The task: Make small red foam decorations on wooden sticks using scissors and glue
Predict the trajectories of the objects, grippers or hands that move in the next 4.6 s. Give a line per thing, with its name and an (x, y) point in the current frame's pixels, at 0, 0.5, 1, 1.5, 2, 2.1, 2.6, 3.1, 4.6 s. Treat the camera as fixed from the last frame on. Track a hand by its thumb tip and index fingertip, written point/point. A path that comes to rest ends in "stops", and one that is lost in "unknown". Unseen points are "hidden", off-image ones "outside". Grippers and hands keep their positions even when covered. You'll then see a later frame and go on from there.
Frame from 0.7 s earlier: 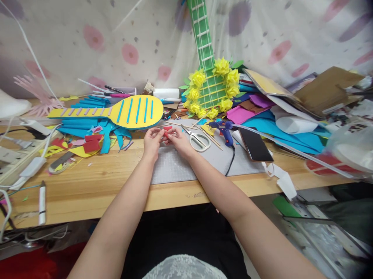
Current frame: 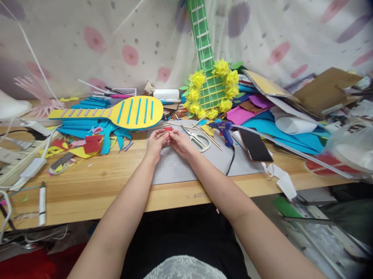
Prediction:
white-handled scissors: (197, 139) (197, 139) (197, 139) (195, 138) (201, 135) (201, 133) (185, 142) (186, 142) (193, 139)
left hand: (169, 132)/(165, 132) (164, 133)/(158, 133) (168, 134)/(163, 133) (172, 138)/(166, 130) (169, 136)/(164, 126) (170, 136)/(162, 125) (170, 136)/(159, 126) (171, 136)/(159, 125) (172, 135)/(164, 122)
right hand: (168, 131)/(171, 134) (165, 133)/(169, 134) (183, 123)/(188, 123) (196, 141)/(199, 137) (201, 140)/(203, 137) (199, 139)/(203, 133) (182, 148)/(190, 144) (183, 148)/(191, 144) (188, 144)/(197, 142)

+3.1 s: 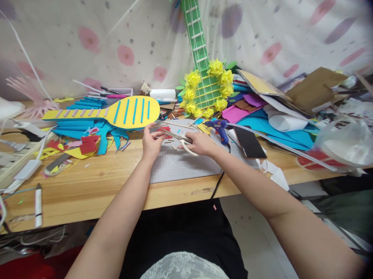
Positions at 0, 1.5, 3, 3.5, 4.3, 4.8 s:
white-handled scissors: (181, 139) (188, 137) (184, 139) (183, 139) (183, 139) (188, 134)
left hand: (167, 135)/(156, 124) (168, 134)/(161, 122) (169, 133)/(165, 122) stops
right hand: (179, 147)/(187, 143) (184, 142)/(193, 141) (182, 145)/(191, 143) (182, 147)/(190, 143) (181, 146)/(189, 142) (183, 139)/(191, 140)

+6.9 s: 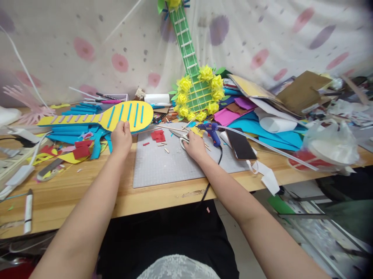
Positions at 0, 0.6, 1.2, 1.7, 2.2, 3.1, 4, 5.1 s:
blue hot glue gun: (211, 130) (211, 130) (211, 130) (211, 130) (211, 130) (211, 130) (211, 130) (213, 122)
small red foam rectangle: (157, 136) (157, 136) (156, 135) (150, 138) (145, 138) (153, 147) stops
short wooden stick: (162, 144) (162, 144) (162, 144) (161, 145) (160, 146) (156, 143) (149, 141) (147, 139)
left hand: (127, 123)/(128, 130) (132, 133)/(133, 142) (140, 135)/(134, 133) (150, 139)/(144, 135) (146, 138)/(142, 136) (151, 145)/(150, 135) (148, 136)/(146, 138) (143, 133)/(146, 138)
right hand: (185, 141)/(187, 137) (164, 133)/(167, 132) (154, 130)/(157, 126) (152, 136)/(155, 130) (159, 146)/(161, 145) (159, 140)/(162, 139) (178, 144)/(185, 146) (207, 127)/(210, 130)

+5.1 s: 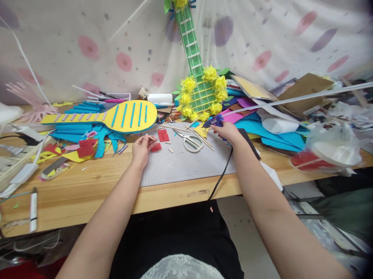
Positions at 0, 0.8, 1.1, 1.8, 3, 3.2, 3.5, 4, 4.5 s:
blue hot glue gun: (217, 122) (204, 116) (180, 129) (170, 131) (170, 129) (171, 129) (172, 128) (189, 122) (217, 129)
right hand: (211, 127)/(214, 130) (199, 114)/(199, 121) (175, 131)/(180, 140) (167, 136)/(176, 142) (167, 134)/(176, 139) (167, 134)/(176, 138) (168, 133)/(177, 136) (185, 124)/(189, 132) (212, 132)/(216, 133)

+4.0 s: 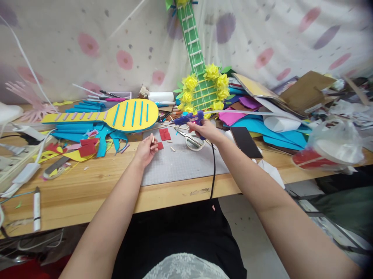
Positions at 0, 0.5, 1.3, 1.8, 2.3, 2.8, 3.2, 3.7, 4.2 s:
blue hot glue gun: (192, 120) (219, 127) stops
short wooden stick: (153, 139) (147, 137) (151, 139) (153, 139) (167, 136) (163, 141) (161, 143) stops
left hand: (155, 132)/(154, 140) (147, 131)/(149, 138) (152, 132)/(153, 139) (153, 132)/(154, 138) (155, 145)/(150, 143) (159, 143)/(158, 144) (162, 144)/(161, 143) stops
right hand: (188, 123)/(191, 130) (214, 130)/(217, 132) (167, 142)/(170, 132) (150, 143)/(154, 129) (164, 141)/(169, 129) (162, 147)/(162, 133) (163, 148)/(158, 137) stops

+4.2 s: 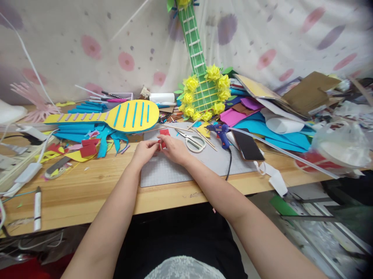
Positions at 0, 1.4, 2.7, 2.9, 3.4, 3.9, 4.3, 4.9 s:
left hand: (161, 145)/(163, 144) (162, 149)/(157, 128) (163, 144)/(162, 144) (162, 145)/(162, 143) (163, 146)/(163, 143) (164, 143)/(163, 144) (165, 142)/(162, 142) (156, 137)/(156, 140)
right hand: (162, 148)/(157, 138) (162, 147)/(164, 135) (166, 139)/(171, 132) (165, 138)/(169, 133) (163, 141)/(169, 135) stops

